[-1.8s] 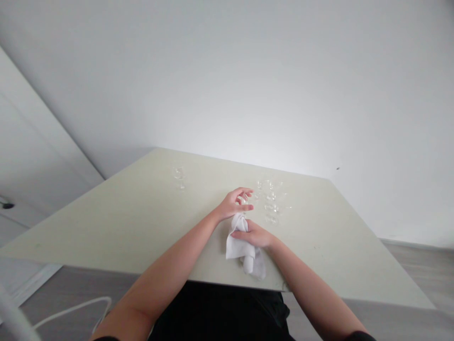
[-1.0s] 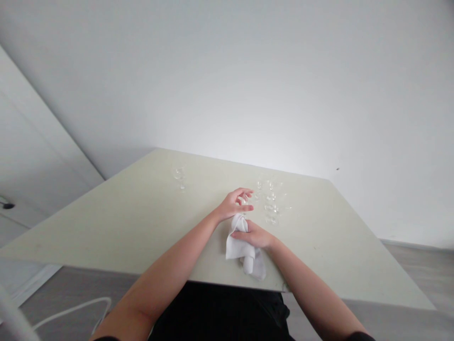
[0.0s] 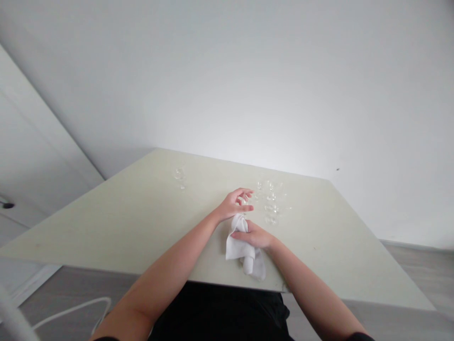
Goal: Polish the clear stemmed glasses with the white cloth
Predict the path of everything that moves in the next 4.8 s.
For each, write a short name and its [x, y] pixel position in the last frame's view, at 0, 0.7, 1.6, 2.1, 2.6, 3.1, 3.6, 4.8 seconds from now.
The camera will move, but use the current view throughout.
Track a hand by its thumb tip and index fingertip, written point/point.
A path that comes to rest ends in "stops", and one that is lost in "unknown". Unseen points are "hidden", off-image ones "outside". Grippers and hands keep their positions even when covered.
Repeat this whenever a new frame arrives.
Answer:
white cloth: [244, 247] [244, 247] [242, 248] [242, 248] [243, 248] [245, 245] [245, 224] [241, 232]
clear stemmed glass: [243, 208] [241, 204] [248, 199] [257, 200] [260, 198] stops
clear stemmed glass: [179, 177] [179, 177] [179, 177] [179, 177] [179, 177] [179, 177] [202, 171] [242, 206]
left hand: [254, 209]/[253, 193] [251, 203]/[249, 191] [249, 209]/[248, 207] [250, 218]/[254, 213] [239, 196]/[243, 189] [196, 172]/[169, 167] [212, 172]/[206, 170] [245, 219]/[240, 212]
right hand: [232, 236]/[235, 237] [233, 232]/[237, 235] [229, 234]/[233, 236] [230, 233]/[231, 234] [230, 233]/[233, 237] [247, 214]/[238, 230] [263, 209]/[251, 204] [246, 212]/[244, 204]

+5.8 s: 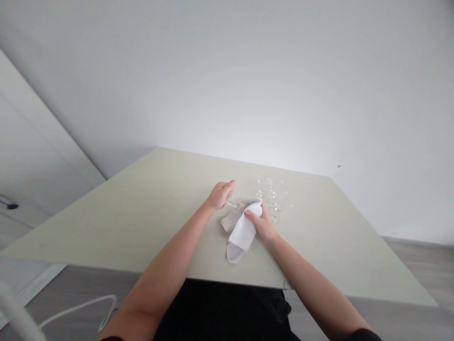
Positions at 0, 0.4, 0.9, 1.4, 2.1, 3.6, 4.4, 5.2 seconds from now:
white cloth: [241, 230] [243, 231] [243, 231] [242, 232] [243, 232] [244, 230] [247, 222] [246, 234]
left hand: [235, 181]/[226, 197] [239, 187]/[228, 202] [239, 186]/[228, 202] [231, 176]/[227, 196] [233, 178]/[228, 198] [234, 178]/[228, 198] [227, 173]/[222, 192] [237, 180]/[229, 198]
right hand: [246, 212]/[251, 205] [250, 205]/[249, 206] [249, 206]/[248, 205] [246, 210]/[249, 205] [249, 208]/[248, 207] [254, 204]/[251, 201] [263, 205]/[249, 207] [247, 214]/[246, 212]

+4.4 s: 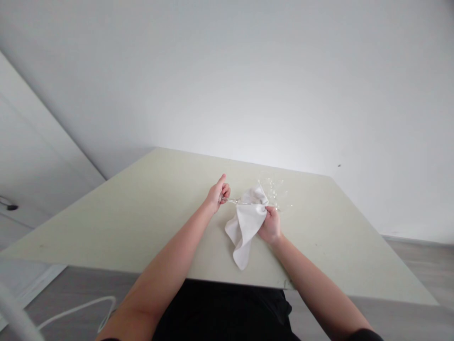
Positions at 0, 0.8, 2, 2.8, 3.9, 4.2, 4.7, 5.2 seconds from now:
white cloth: [247, 222] [246, 234] [250, 240] [247, 238] [248, 219] [244, 225] [241, 235] [242, 238]
clear stemmed glass: [243, 201] [246, 213] [245, 219] [244, 217] [249, 200] [254, 203] [245, 207] [246, 207]
left hand: [226, 173]/[222, 192] [237, 180]/[229, 198] [237, 181]/[228, 198] [236, 181]/[227, 197] [225, 174]/[222, 194] [247, 199]/[236, 208] [248, 207]/[247, 197] [248, 208]/[250, 196]
right hand: [263, 205]/[249, 207] [247, 214]/[245, 212] [243, 223]/[242, 217] [242, 222]/[244, 217] [251, 214]/[250, 208] [252, 210]/[250, 205] [238, 221]/[238, 215] [238, 222]/[238, 215]

